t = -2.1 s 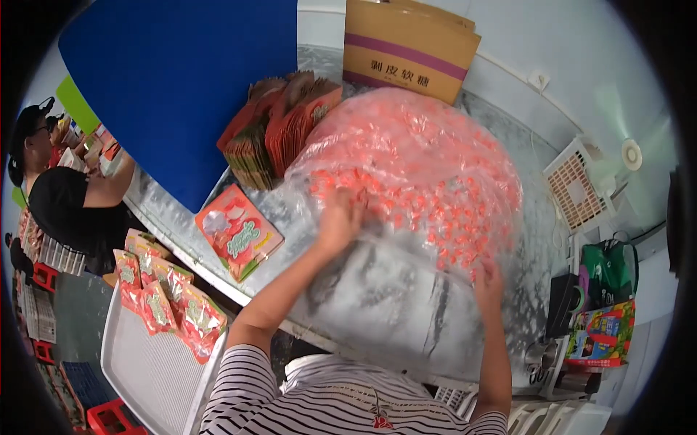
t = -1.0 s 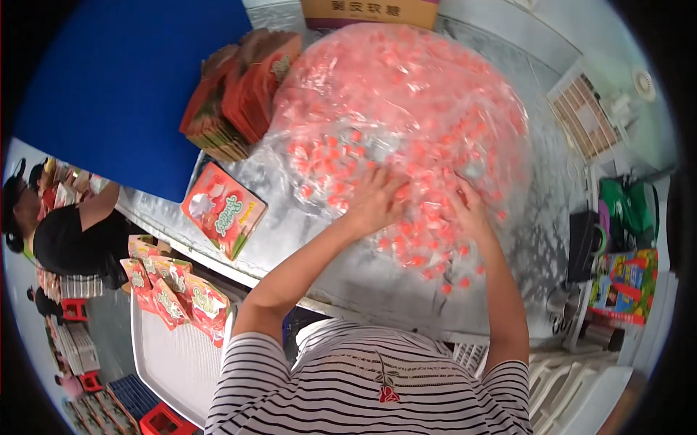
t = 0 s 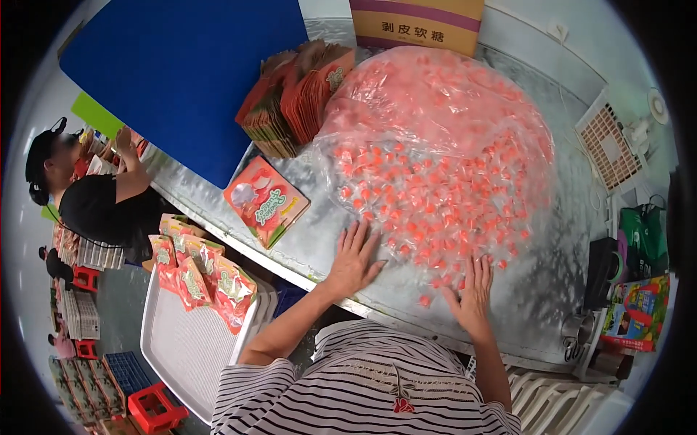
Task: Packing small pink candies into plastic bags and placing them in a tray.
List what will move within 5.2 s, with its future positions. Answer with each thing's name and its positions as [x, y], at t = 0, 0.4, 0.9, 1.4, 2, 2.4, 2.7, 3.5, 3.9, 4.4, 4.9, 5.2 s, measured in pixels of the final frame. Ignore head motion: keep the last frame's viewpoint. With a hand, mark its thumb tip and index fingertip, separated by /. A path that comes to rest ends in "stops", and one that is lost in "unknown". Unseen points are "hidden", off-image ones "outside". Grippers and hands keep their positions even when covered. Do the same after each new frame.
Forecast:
red Peeled Fudge pouch: [266, 201] [270, 190] [274, 193] [273, 197] [293, 202] [345, 252] [385, 267] [373, 296] [365, 306] [376, 315] stops
left hand: [386, 264]/[380, 229] [303, 213]/[284, 194] [296, 226]/[282, 204] [293, 233]/[288, 211] [314, 242]/[310, 232] [394, 298]/[397, 278] [396, 255]/[390, 229] [379, 298]/[401, 283] [369, 314]/[382, 306] [373, 348]/[379, 339] [374, 302]/[377, 297] [379, 303]/[383, 297]
right hand: [447, 286]/[474, 256] [469, 280]/[485, 259] [470, 284]/[484, 264] [387, 276]/[392, 244] [382, 275]/[385, 257] [395, 264]/[392, 271] [420, 266]/[415, 272] [395, 296]/[410, 301] [394, 302]/[397, 301] [391, 300]/[389, 295] [436, 284]/[459, 260] [441, 299]/[457, 278]

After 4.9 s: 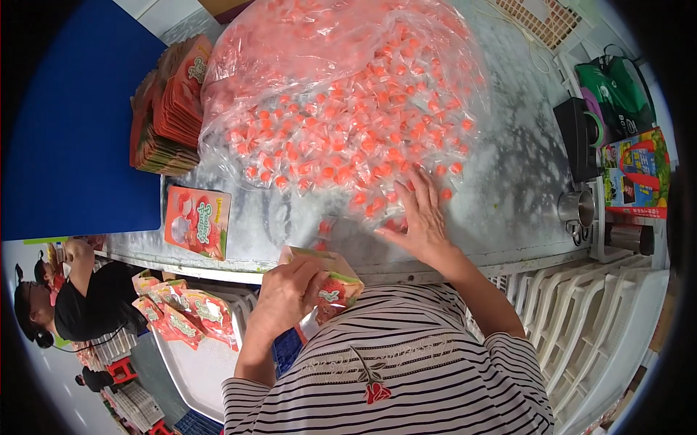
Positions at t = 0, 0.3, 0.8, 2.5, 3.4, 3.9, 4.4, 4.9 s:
red Peeled Fudge pouch: [325, 285] [328, 285] [333, 285] [357, 270] [340, 266] [348, 276] [319, 278] [207, 274]
handful of wrapped pink candies: [390, 207] [395, 210] [399, 213] [429, 212] [391, 246] hidden hidden hidden
left hand: [320, 276]/[320, 269] [325, 274]/[327, 266] [330, 271]/[330, 265] [385, 257]/[386, 249] [387, 278]/[382, 269] [376, 282]/[375, 268] [354, 315]/[351, 307] [201, 282]/[199, 290]
right hand: [386, 222]/[397, 186] [400, 234]/[406, 205] [392, 229]/[390, 209] [435, 186]/[423, 187] [386, 247]/[378, 245] [351, 243]/[360, 249] [358, 304]/[349, 296] [383, 210]/[368, 195]

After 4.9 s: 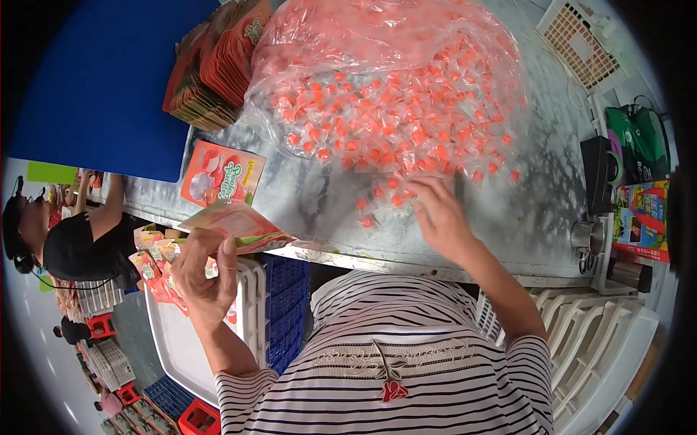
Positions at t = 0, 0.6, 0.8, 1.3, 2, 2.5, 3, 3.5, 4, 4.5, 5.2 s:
red Peeled Fudge pouch: [240, 228] [262, 228] [266, 228] [270, 226] [287, 223] [346, 247] [395, 237] [384, 225] [397, 223] [384, 225] [366, 221]
handful of wrapped pink candies: [390, 198] [407, 218] [403, 219] [417, 222] [410, 226] [424, 226] [466, 206] [419, 201] hidden hidden hidden
left hand: [231, 236]/[226, 245] [246, 229]/[240, 238] [249, 232]/[243, 240] [253, 230]/[247, 238] [278, 230]/[271, 236] [345, 253]/[335, 251] [389, 239]/[383, 227] [420, 251]/[417, 236] [398, 236]/[394, 229] [379, 247]/[370, 235] [356, 240]/[352, 234]
right hand: [422, 201]/[411, 184] [409, 244]/[402, 225] [378, 249]/[375, 231] [394, 242]/[388, 224] [390, 240]/[418, 195] [421, 233]/[420, 213] [457, 202]/[454, 204] [419, 204]/[425, 190] [440, 192]/[430, 181] [438, 211]/[441, 198] [467, 167]/[472, 151]

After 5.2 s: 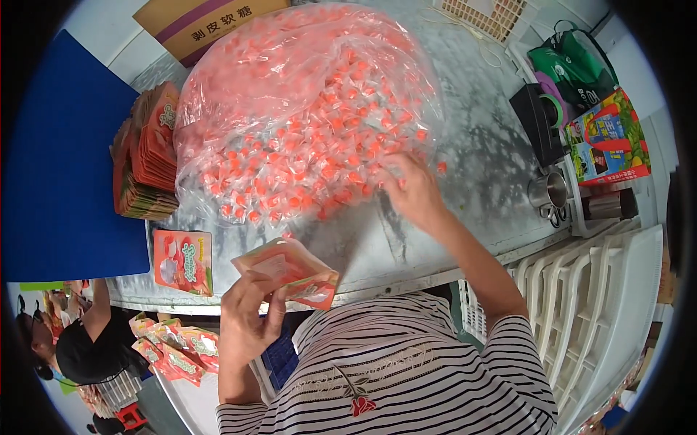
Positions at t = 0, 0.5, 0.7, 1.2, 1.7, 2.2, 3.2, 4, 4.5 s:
handful of wrapped pink candies: hidden [412, 162] [414, 172] [425, 215] stops
left hand: [285, 291]/[279, 288] [282, 280]/[276, 280] stops
right hand: [384, 181]/[384, 162] [395, 181]/[396, 152] [395, 183]/[396, 161] [439, 182]/[437, 169] [485, 191]/[482, 184] [465, 211]/[464, 208] [468, 202]/[469, 199] [466, 204]/[471, 204] [464, 209]/[469, 207]

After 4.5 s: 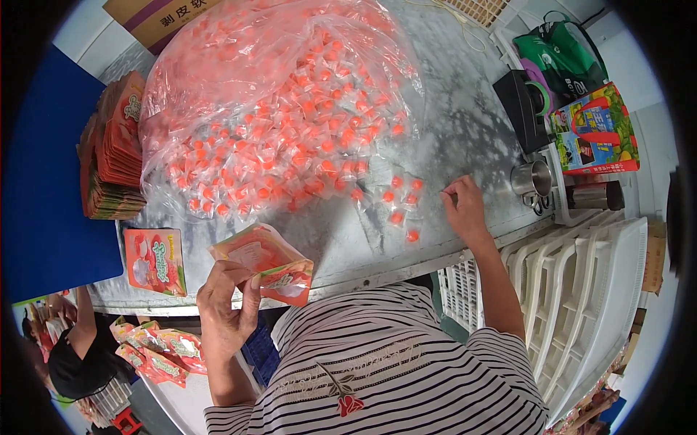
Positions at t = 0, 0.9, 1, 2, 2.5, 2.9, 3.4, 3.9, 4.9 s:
red Peeled Fudge pouch: [266, 264] [269, 263] [268, 263] [266, 267] [272, 261] [258, 273] [246, 263] [250, 278] [291, 280]
handful of wrapped pink candies: [403, 203] [403, 203] [403, 203] [402, 215] [419, 191] [245, 245] hidden hidden hidden
left hand: [256, 277]/[250, 273] [258, 274]/[253, 270] [258, 275]/[252, 271] [260, 278]/[252, 277] [267, 276]/[264, 271] [273, 279]/[266, 278] [248, 278]/[240, 274] [262, 309]/[255, 301] [278, 286]/[289, 247]
right hand: [443, 196]/[449, 194] [441, 213]/[449, 189] [439, 215]/[449, 190] [389, 229]/[389, 196] [415, 183]/[410, 180] [246, 242]/[235, 223] [313, 191]/[311, 189] [332, 220]/[333, 208] [320, 306]/[312, 287]

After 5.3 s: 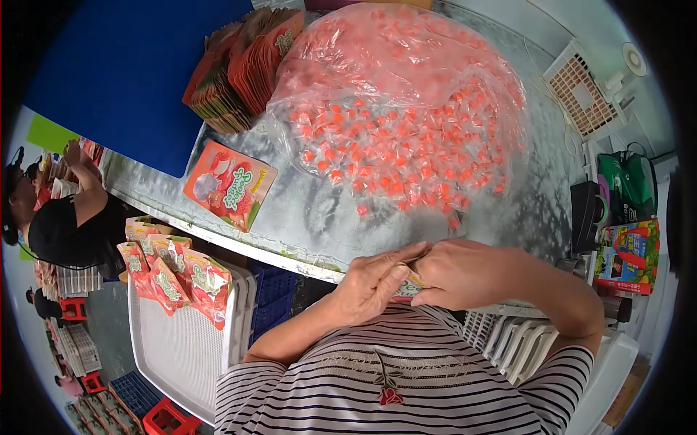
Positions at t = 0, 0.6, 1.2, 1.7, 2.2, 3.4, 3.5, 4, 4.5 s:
red Peeled Fudge pouch: [407, 281] [409, 254] [418, 251] [421, 253] [390, 258] [173, 306] [183, 309] stops
filled red candy pouch: [168, 285] [168, 285] [168, 285] [168, 285] [168, 285] [155, 269] [157, 275] [152, 285] [154, 284]
left hand: [407, 270]/[418, 243] [367, 226]/[386, 236] [382, 229]/[387, 228] [400, 235]/[404, 227] [386, 216]/[391, 212] [160, 267]/[167, 272] [160, 269]/[170, 273] [168, 260]/[162, 260] [268, 222]/[260, 200]
right hand: [419, 296]/[436, 285] [439, 235]/[444, 210] [437, 232]/[431, 226] [427, 236]/[418, 231] [446, 233]/[440, 235] [221, 284]/[217, 279] [223, 290]/[222, 289] [255, 222]/[250, 205] [305, 202]/[302, 196]

